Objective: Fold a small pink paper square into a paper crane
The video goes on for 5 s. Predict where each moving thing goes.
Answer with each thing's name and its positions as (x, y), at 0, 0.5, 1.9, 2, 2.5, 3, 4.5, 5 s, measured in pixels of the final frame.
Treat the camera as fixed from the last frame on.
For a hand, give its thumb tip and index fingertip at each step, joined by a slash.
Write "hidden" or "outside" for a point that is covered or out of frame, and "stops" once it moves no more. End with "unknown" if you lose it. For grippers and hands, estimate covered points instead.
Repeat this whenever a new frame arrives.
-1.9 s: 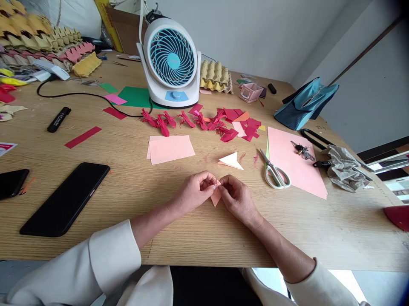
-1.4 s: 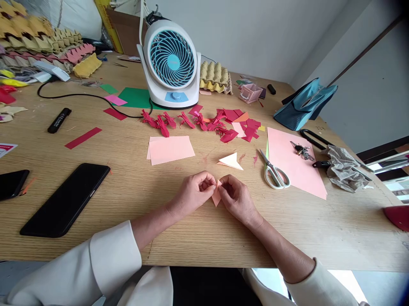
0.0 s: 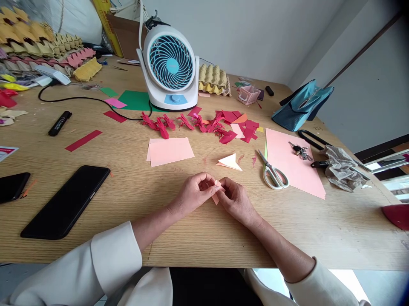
left hand: (219, 186)/(217, 187) (219, 183)/(212, 188) (215, 185)/(215, 186) (216, 187)/(216, 187) (209, 193)/(211, 194) (210, 193)/(211, 197) (208, 193)/(207, 198) (207, 193)/(207, 197)
right hand: (215, 189)/(217, 194) (214, 188)/(218, 193) (221, 189)/(226, 186) (221, 189)/(225, 187) (220, 195)/(217, 194) (218, 195)/(218, 199) stops

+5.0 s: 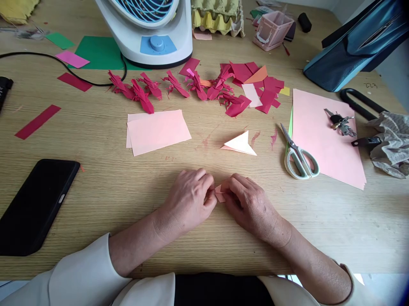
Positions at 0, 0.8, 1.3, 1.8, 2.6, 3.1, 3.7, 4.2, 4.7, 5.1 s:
small folded pink paper: (219, 194) (221, 191) (221, 192) (222, 192) (223, 192) (225, 193) (233, 187) (237, 189) (231, 183) (232, 184)
left hand: (209, 189)/(209, 194) (212, 187)/(208, 194) (208, 187)/(208, 192) (208, 199)/(218, 196) (208, 197)/(213, 199) (212, 190)/(213, 197) (220, 184)/(219, 186) (229, 182)/(234, 180) (233, 181)/(223, 181) (237, 183)/(223, 182)
right hand: (226, 192)/(225, 200) (230, 205)/(218, 198) (233, 206)/(223, 202) (232, 203)/(223, 201) (239, 199)/(229, 205) (239, 194)/(232, 200) (230, 191)/(233, 182) (232, 190)/(232, 191) (228, 192)/(224, 192) (230, 190)/(227, 192)

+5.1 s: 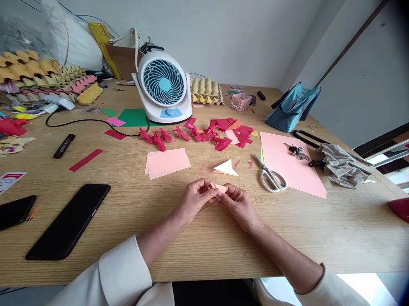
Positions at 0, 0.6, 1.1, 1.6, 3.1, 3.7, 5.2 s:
small folded pink paper: (219, 190) (215, 195) (217, 197) (217, 192) (217, 196) (216, 199) (220, 197)
right hand: (216, 192)/(216, 198) (220, 189)/(221, 187) (221, 190)/(222, 192) (220, 191)/(219, 191) (215, 194)/(219, 203) (213, 196)/(221, 204) (220, 197)/(222, 199)

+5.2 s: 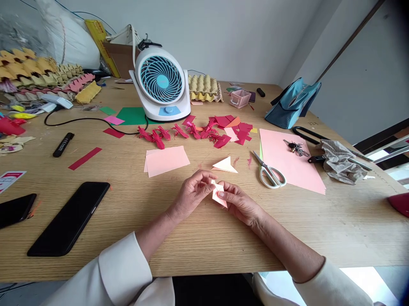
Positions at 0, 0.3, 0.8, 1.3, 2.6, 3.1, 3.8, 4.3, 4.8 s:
left hand: (216, 183)/(216, 182) (218, 185)/(215, 187) (218, 185)/(215, 189) (218, 186)/(215, 191) (215, 186)/(215, 190) (210, 183)/(210, 189) (207, 182)/(210, 185) (209, 183)/(208, 190) (214, 183)/(213, 190)
right hand: (219, 193)/(221, 195) (218, 190)/(224, 192) (217, 188)/(222, 192) (213, 192)/(219, 196) stops

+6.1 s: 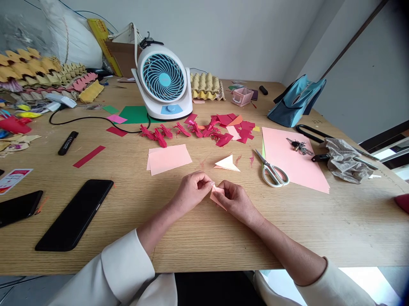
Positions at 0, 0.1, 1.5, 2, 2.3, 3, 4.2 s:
small folded pink paper: (217, 196) (217, 195) (219, 193) (216, 191) (218, 188) (214, 182) (222, 194)
left hand: (211, 183)/(209, 189) (211, 183)/(209, 189) (214, 179)/(214, 188) (213, 180)/(209, 188) (217, 182)/(213, 189) (215, 180)/(209, 189) (217, 190)/(219, 197)
right hand: (213, 192)/(218, 198) (213, 192)/(219, 197) (215, 188)/(220, 194) (211, 191)/(219, 197) (213, 189)/(219, 196) (215, 186)/(219, 195) (224, 186)/(227, 187)

